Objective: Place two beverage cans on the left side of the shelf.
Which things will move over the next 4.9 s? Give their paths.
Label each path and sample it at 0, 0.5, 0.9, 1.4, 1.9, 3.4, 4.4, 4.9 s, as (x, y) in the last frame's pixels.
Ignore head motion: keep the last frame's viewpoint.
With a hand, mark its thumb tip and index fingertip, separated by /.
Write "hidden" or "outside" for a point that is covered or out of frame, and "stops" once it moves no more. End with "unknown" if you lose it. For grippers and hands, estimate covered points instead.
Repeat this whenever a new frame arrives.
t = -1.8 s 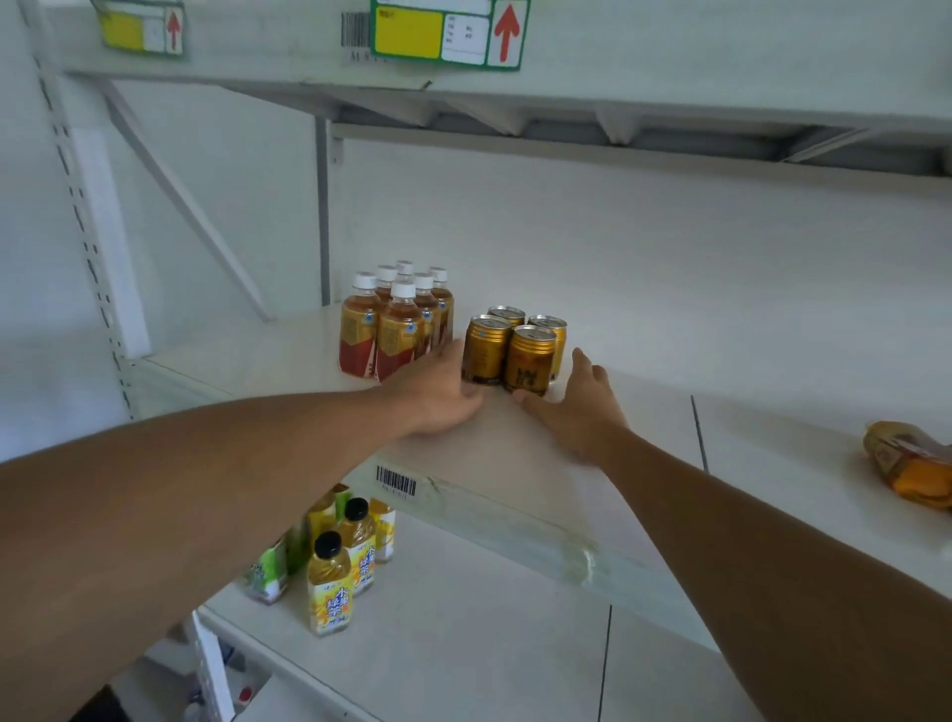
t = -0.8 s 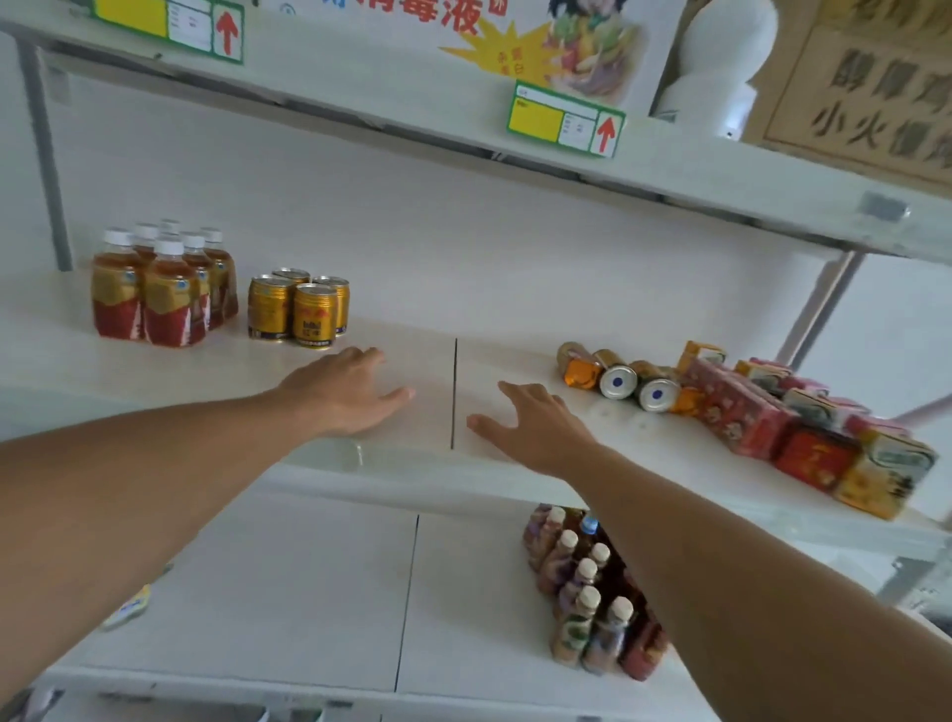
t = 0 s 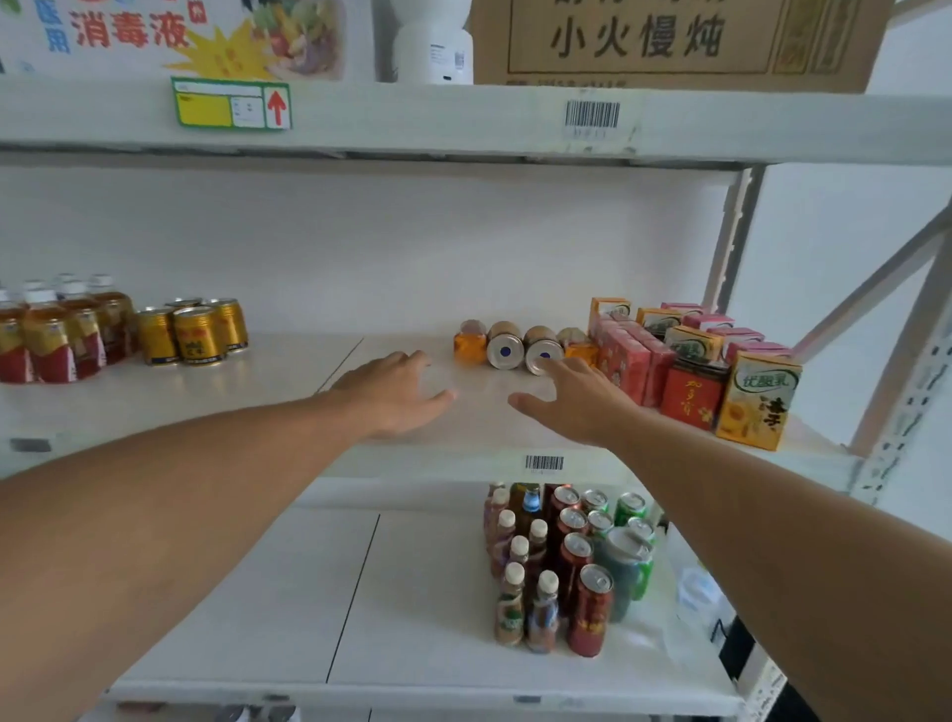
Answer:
gold beverage can: (504, 345) (504, 345) (509, 362) (515, 369) hidden (173, 359) (129, 350) (139, 349)
gold beverage can: (543, 350) (543, 350) (540, 368) (542, 371) (549, 387) (291, 348) (191, 346) (196, 349)
left hand: (457, 390)/(427, 360) (494, 354)/(479, 346) (521, 322)/(517, 314) (514, 344)/(510, 352) (507, 349)/(506, 358) (201, 362)/(170, 347) (135, 357)/(119, 333) (143, 359)/(136, 337)
right hand: (508, 395)/(539, 359) (540, 359)/(557, 345) (537, 334)/(546, 328) (541, 339)/(543, 345) (525, 357)/(536, 346) (262, 342)/(299, 325) (150, 349)/(182, 326) (153, 357)/(190, 340)

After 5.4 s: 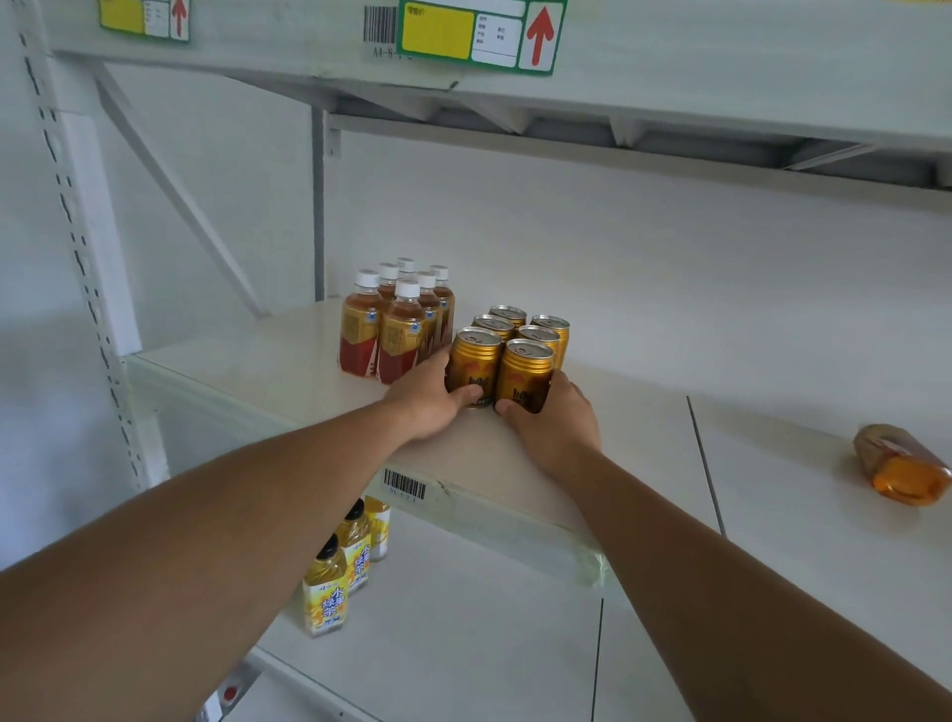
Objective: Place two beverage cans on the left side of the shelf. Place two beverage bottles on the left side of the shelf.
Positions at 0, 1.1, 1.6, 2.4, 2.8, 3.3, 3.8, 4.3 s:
amber tea bottle with white cap: (901, 463) (901, 463) (901, 463) (901, 463) (901, 463) (921, 461) (902, 493) (929, 468)
left hand: (483, 384)/(464, 344) (519, 397)/(487, 355) outside/(867, 483) outside outside/(924, 432) (943, 480)/(896, 467) (947, 515)/(884, 481) outside/(908, 463)
right hand: (502, 398)/(534, 376) (681, 455)/(727, 400) outside outside outside outside outside outside

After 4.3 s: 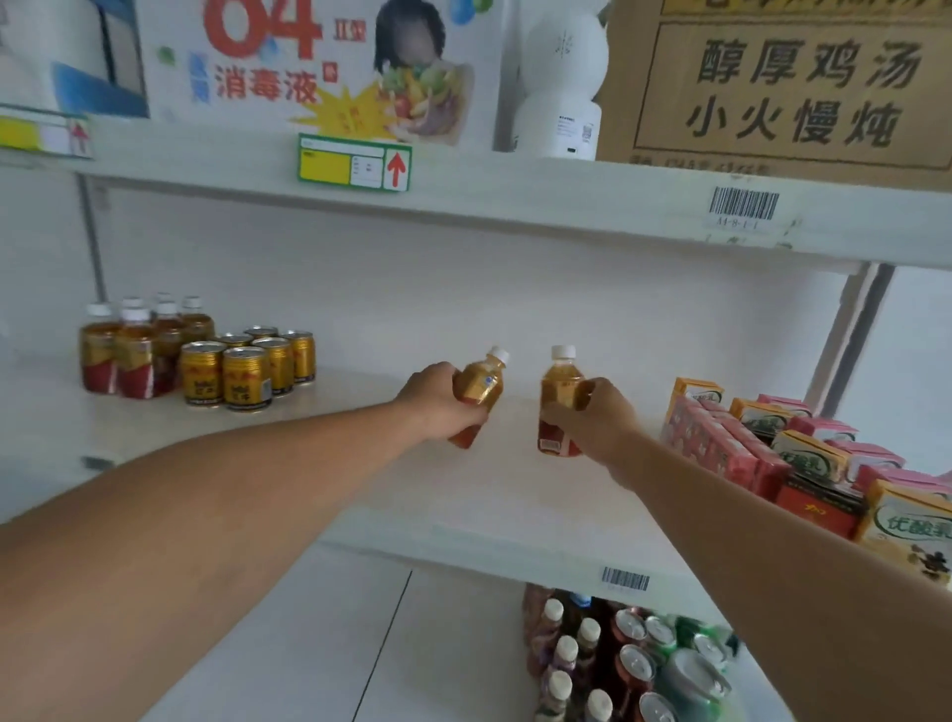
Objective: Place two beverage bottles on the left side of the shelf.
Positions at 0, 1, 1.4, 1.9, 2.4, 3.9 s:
amber tea bottle with white cap: (476, 397) (57, 400) outside (8, 368) (44, 360) (67, 361)
amber tea bottle with white cap: (561, 402) (183, 412) (121, 380) (88, 372) (92, 363) (95, 361)
left hand: (485, 413)/(467, 396) (42, 422)/(36, 389) outside outside (16, 372)/(31, 351) (25, 375)/(24, 350)
right hand: (548, 407)/(570, 398) (134, 429)/(186, 394) (82, 395)/(120, 366) (55, 387)/(92, 356) (52, 378)/(112, 342) (46, 387)/(109, 360)

